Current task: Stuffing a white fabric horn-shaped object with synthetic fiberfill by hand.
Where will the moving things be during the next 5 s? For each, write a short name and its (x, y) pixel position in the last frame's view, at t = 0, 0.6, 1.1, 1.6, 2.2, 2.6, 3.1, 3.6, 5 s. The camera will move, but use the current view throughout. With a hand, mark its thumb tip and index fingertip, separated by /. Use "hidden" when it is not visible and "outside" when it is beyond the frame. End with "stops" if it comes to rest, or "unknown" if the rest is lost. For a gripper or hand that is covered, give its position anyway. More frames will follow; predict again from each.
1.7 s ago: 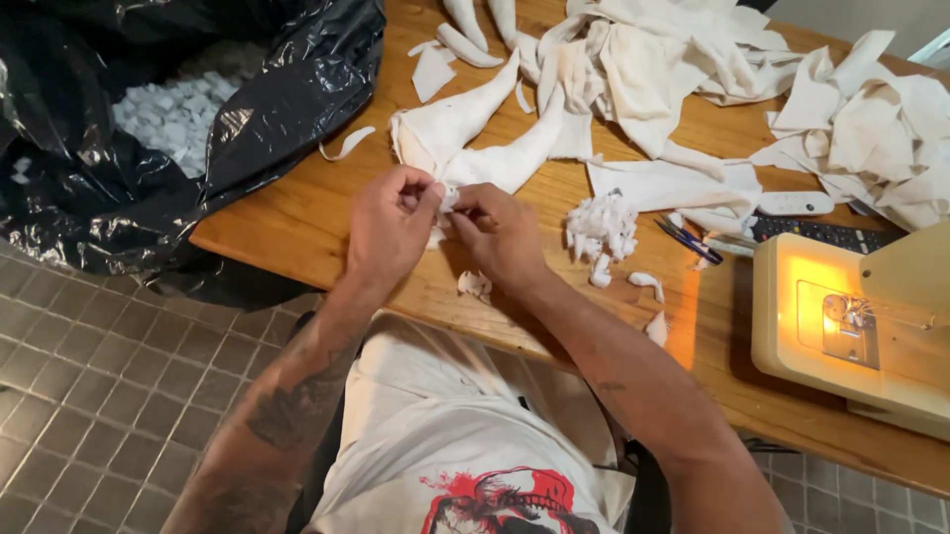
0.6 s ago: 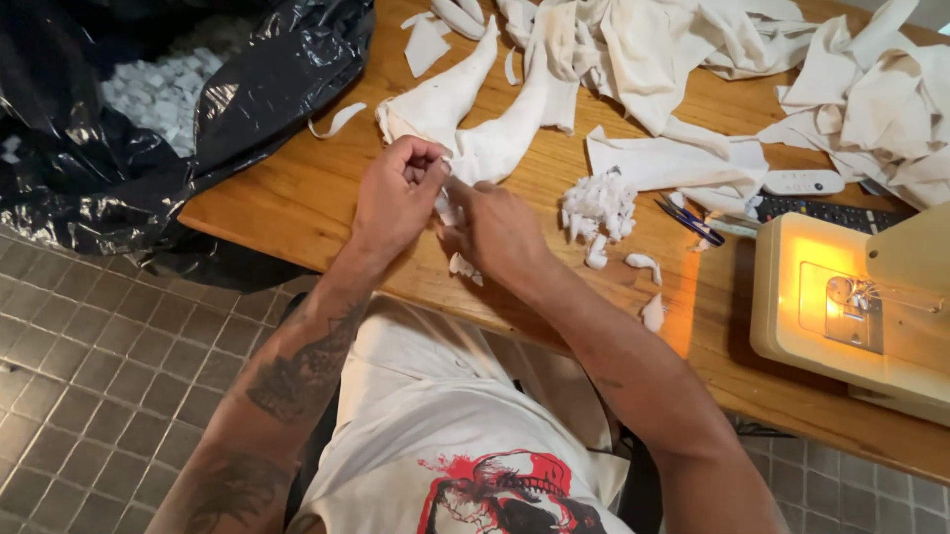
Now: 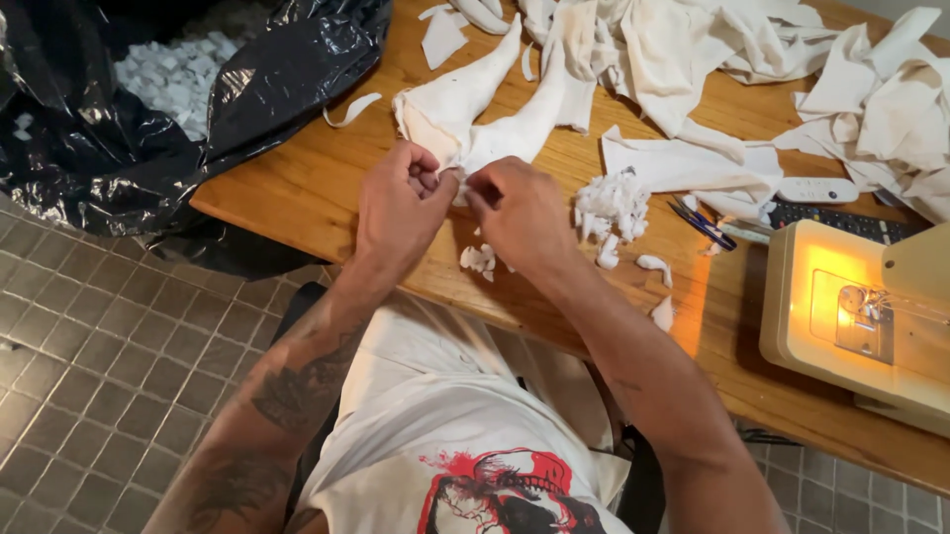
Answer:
small clump of white fiberfill: (478, 260) (478, 260) (482, 247) (475, 265) (477, 277) (473, 289) (462, 292) hidden hidden
left hand: (451, 177)/(437, 175) (460, 207)/(454, 206) (440, 236)/(433, 237) (478, 257)/(471, 254) (484, 211)/(451, 222) (462, 212)/(448, 217) (464, 210)/(448, 214) (461, 207)/(446, 211) (490, 224)/(480, 231)
right hand: (465, 192)/(474, 184) (472, 177)/(482, 151) (470, 263)/(484, 223) (486, 274)/(476, 249) (476, 309)/(481, 284) (489, 293)/(479, 281) (464, 295)/(467, 278) (463, 260)/(464, 252) (511, 175)/(516, 164)

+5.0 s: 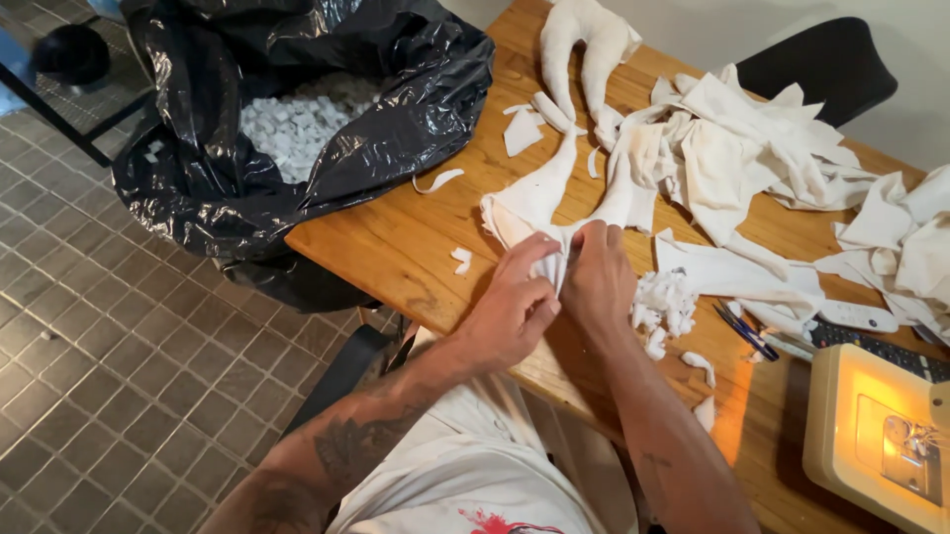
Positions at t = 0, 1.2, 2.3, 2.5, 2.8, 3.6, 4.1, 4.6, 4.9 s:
white fabric horn-shaped piece: (549, 220) (561, 221) (550, 249) (551, 250) (549, 247) (558, 230) (544, 251) stops
pile of white fiberfill: (663, 303) (663, 303) (663, 303) (667, 302) (671, 300) (684, 296) (734, 290) (790, 312) (703, 329)
flat white fabric strip: (730, 277) (730, 277) (730, 277) (730, 277) (730, 277) (769, 285) (746, 291) (723, 298) (749, 287)
left hand: (558, 301)/(546, 306) (540, 259)/(540, 277) (542, 293)/(531, 304) (537, 307)/(522, 311) (553, 304)/(532, 283) (571, 285)/(561, 278) (662, 328)/(672, 280) (662, 308)/(663, 289) (668, 324)/(675, 298)
right hand: (573, 257)/(580, 249) (552, 301)/(578, 242) (601, 321)/(661, 266) (612, 298)/(633, 293) (625, 292)/(639, 279) (654, 285)/(677, 262) (760, 255)/(760, 241) (801, 278)/(805, 283) (717, 303)/(719, 300)

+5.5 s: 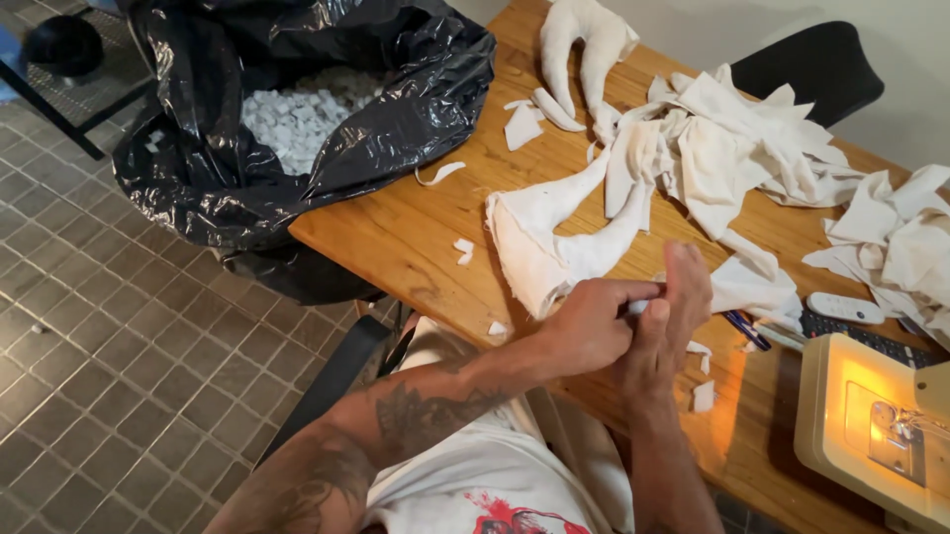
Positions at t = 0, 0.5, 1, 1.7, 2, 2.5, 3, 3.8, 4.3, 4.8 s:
white fabric horn-shaped piece: (549, 245) (549, 245) (549, 245) (553, 234) (547, 227) (550, 220) (546, 220) (552, 212) (580, 221) (580, 221)
pile of white fiberfill: (641, 307) (654, 281) (631, 312) (545, 282) (547, 280) hidden hidden hidden hidden hidden
left hand: (637, 321)/(675, 292) (647, 291)/(666, 270) (593, 323)/(569, 304) (537, 299)/(527, 302) (544, 309)/(539, 312) (541, 295)/(534, 298) (539, 286)/(525, 297) (554, 288)/(536, 297) (545, 295)/(521, 257) (555, 340)/(524, 275)
right hand: (663, 302)/(676, 248) (642, 315)/(656, 286) (628, 327)/(640, 310) (553, 297)/(547, 281) (565, 277)/(562, 272) (555, 269)/(556, 248) (559, 306)/(537, 290) (553, 238)/(559, 214) (646, 322)/(667, 303) (645, 344)/(685, 320)

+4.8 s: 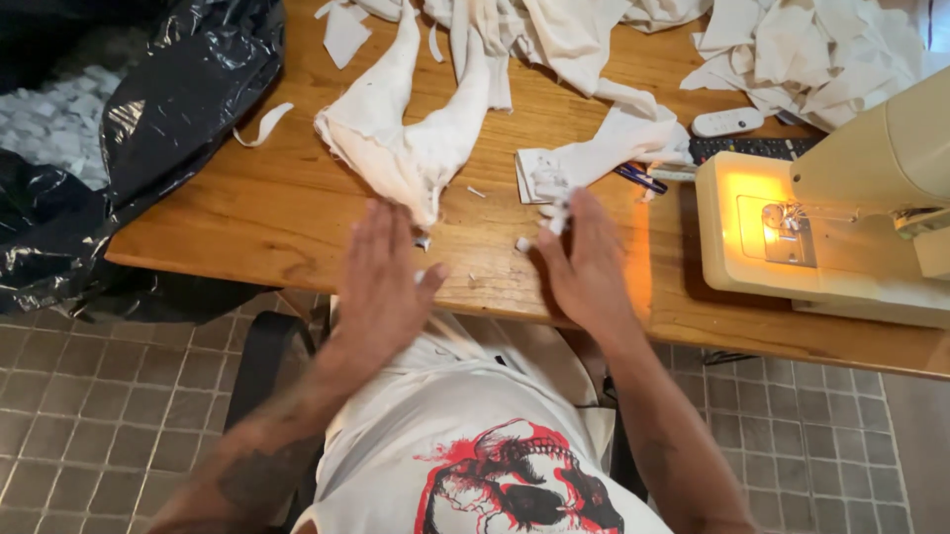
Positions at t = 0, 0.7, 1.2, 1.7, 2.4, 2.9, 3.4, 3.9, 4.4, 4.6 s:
white fabric horn-shaped piece: (401, 148) (401, 148) (401, 148) (401, 148) (390, 120) (395, 121) (390, 128) (389, 120) (387, 117) (378, 120)
handful of white stuffing scraps: (554, 208) (520, 184) (499, 225) (465, 234) hidden hidden (447, 134) (424, 149) (414, 154) (402, 141)
left hand: (451, 267)/(398, 210) (542, 280)/(478, 185) (515, 255)/(494, 172) (454, 272)/(430, 216) (444, 189)/(411, 202) (415, 182)/(404, 195) (422, 190)/(412, 196) (423, 184)/(415, 190) (426, 175)/(428, 167) (412, 155)/(424, 151)
right hand: (540, 235)/(572, 197) (528, 188)/(516, 155) (520, 219)/(504, 196) (446, 303)/(467, 163) (425, 238)/(444, 226) (447, 215)/(445, 202) (460, 119)/(465, 82) (447, 149)/(438, 114) (445, 120)/(403, 73) (431, 130)/(405, 70)

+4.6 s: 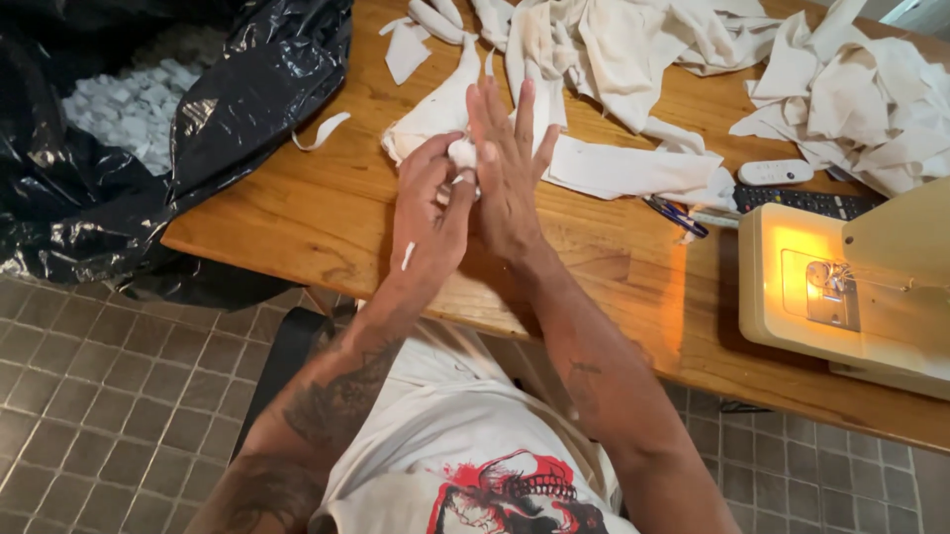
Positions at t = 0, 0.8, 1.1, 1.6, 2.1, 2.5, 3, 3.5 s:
white fabric horn-shaped piece: (442, 133) (455, 148) (467, 157) (476, 156) (477, 149) (472, 152) (467, 151) (462, 164)
handful of white stuffing scraps: (463, 156) (468, 184) (482, 205) (503, 203) (482, 214) hidden hidden hidden
left hand: (468, 170)/(479, 167) (475, 207)/(476, 195) (490, 234)/(485, 229) (506, 234)/(491, 244) (484, 224)/(468, 235) (475, 216)/(460, 231) (468, 214)/(454, 229) (382, 202)/(386, 203)
right hand: (490, 147)/(472, 87) (476, 230)/(469, 218) (490, 205)/(489, 199) (516, 177)/(517, 167) (500, 213)/(485, 196) (512, 199)/(505, 183) (483, 262)/(511, 220) (462, 279)/(452, 251)

